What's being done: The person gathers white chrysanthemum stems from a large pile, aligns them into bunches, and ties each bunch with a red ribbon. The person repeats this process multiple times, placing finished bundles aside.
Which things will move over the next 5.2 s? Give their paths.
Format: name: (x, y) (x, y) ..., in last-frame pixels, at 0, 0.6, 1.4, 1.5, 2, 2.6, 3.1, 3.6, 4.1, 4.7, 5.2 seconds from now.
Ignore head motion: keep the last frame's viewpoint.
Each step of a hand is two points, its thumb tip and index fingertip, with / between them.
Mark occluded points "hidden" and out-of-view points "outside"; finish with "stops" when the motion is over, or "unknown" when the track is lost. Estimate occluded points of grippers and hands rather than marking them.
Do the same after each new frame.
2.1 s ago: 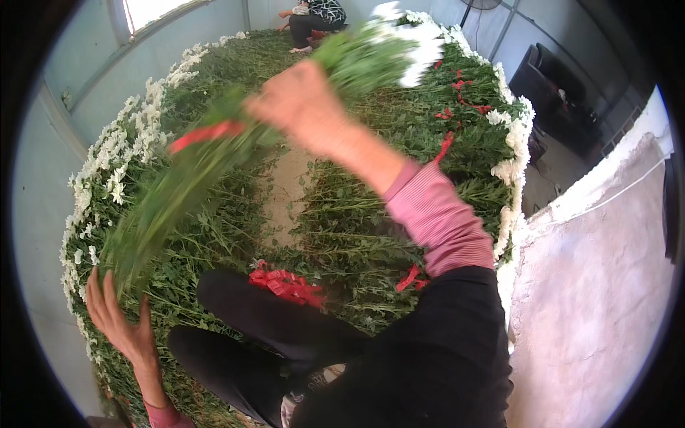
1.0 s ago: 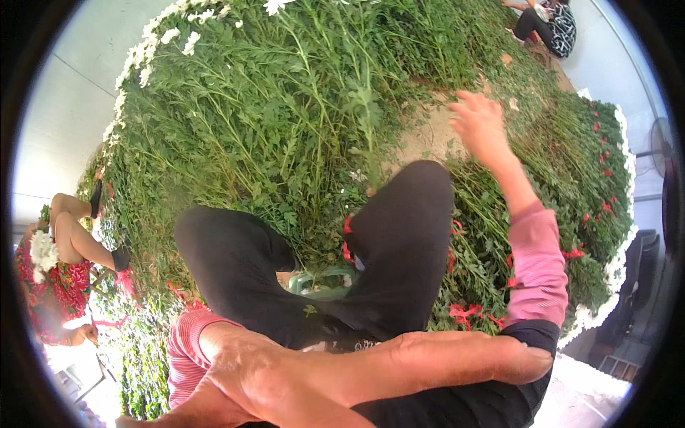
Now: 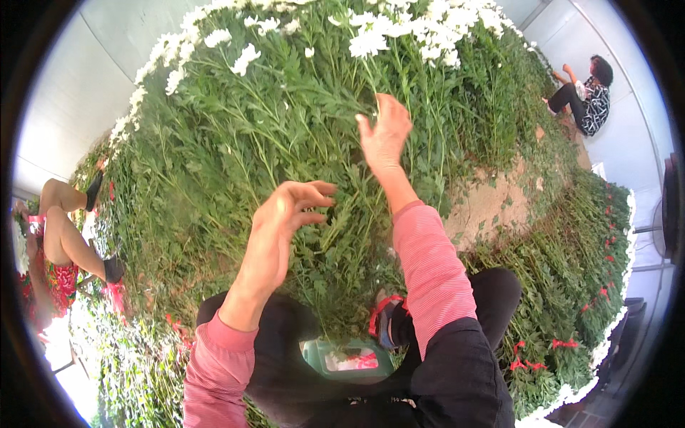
untied bunch of white chrysanthemums: hidden hidden hidden hidden (381, 111) (258, 133) (281, 144) (259, 153) (256, 145) (262, 159) (249, 160)
left hand: (279, 196)/(324, 204) (299, 146)/(304, 153) (314, 147)/(317, 152) (312, 146)/(314, 151) (315, 140)/(318, 143) (268, 125)/(270, 114) (269, 143)/(279, 137) (246, 136)/(253, 137) (251, 138)/(252, 138) (276, 161)/(269, 146) (240, 143)/(252, 136)
right hand: (359, 122)/(380, 98) (364, 139)/(376, 125) (445, 130)/(451, 128) (439, 124)/(447, 122) (358, 129)/(379, 117) (367, 140)/(380, 125) (362, 121)/(376, 109) (398, 140)/(407, 130) (361, 131)/(366, 126) (370, 145)/(370, 134) (350, 122)/(356, 107)

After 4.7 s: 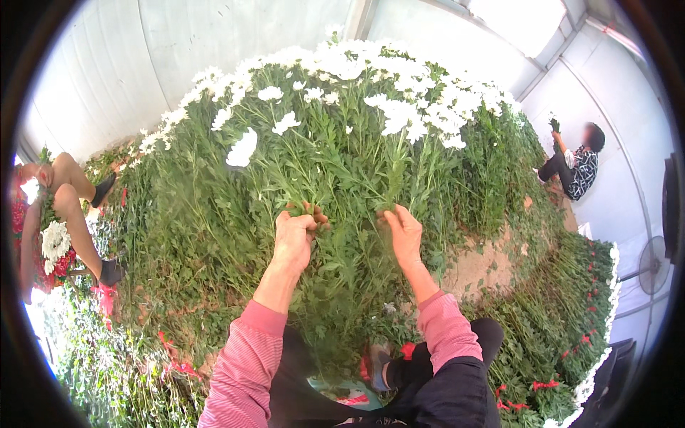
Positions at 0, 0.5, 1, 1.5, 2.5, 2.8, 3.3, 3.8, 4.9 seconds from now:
untied bunch of white chrysanthemums: (303, 214) (290, 212) (293, 209) (208, 247) (242, 201) (248, 206) (216, 217) (199, 219) (187, 291)
left hand: (315, 218)/(310, 204) (287, 196)/(295, 192) (275, 186)/(285, 186) (151, 211)/(160, 201) (230, 197)/(228, 195) (226, 195)/(233, 188) (191, 202)/(200, 196) (187, 206)/(188, 204) (107, 265)/(119, 246)
right hand: (386, 214)/(386, 206) (368, 192)/(375, 179) (328, 230)/(329, 221) (394, 200)/(406, 192) (305, 194)/(306, 189) (296, 219)/(301, 206) (268, 216)/(267, 212) (273, 191)/(278, 188) (323, 254)/(320, 254)

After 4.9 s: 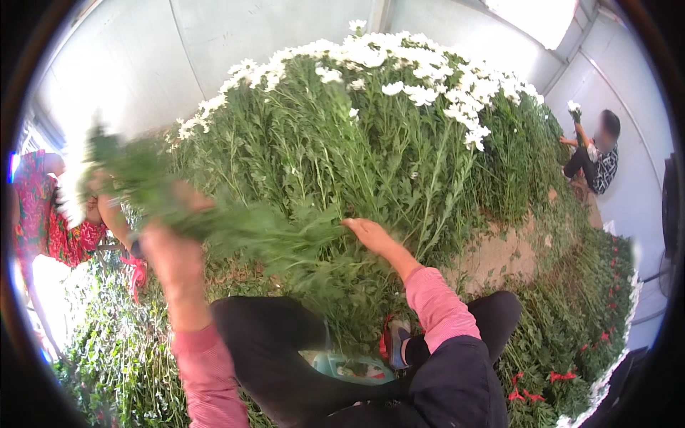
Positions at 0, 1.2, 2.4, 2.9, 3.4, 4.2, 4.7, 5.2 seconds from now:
untied bunch of white chrysanthemums: (219, 223) (304, 183) (321, 196) (303, 186) (300, 181) (287, 168) (313, 179) (322, 178)
left hand: (152, 193)/(165, 181) (294, 172)/(301, 169) (320, 188)/(321, 188) (296, 179)/(300, 177) (291, 177)/(295, 173) (284, 160)/(295, 159) (279, 156)/(300, 163) (324, 157)/(301, 163)
right hand: (346, 222)/(344, 224) (395, 143)/(392, 145) (362, 157)/(372, 152) (363, 149)/(366, 154) (348, 160)/(356, 155) (355, 65)/(348, 94) (363, 230)/(369, 231) (362, 229)/(368, 230)

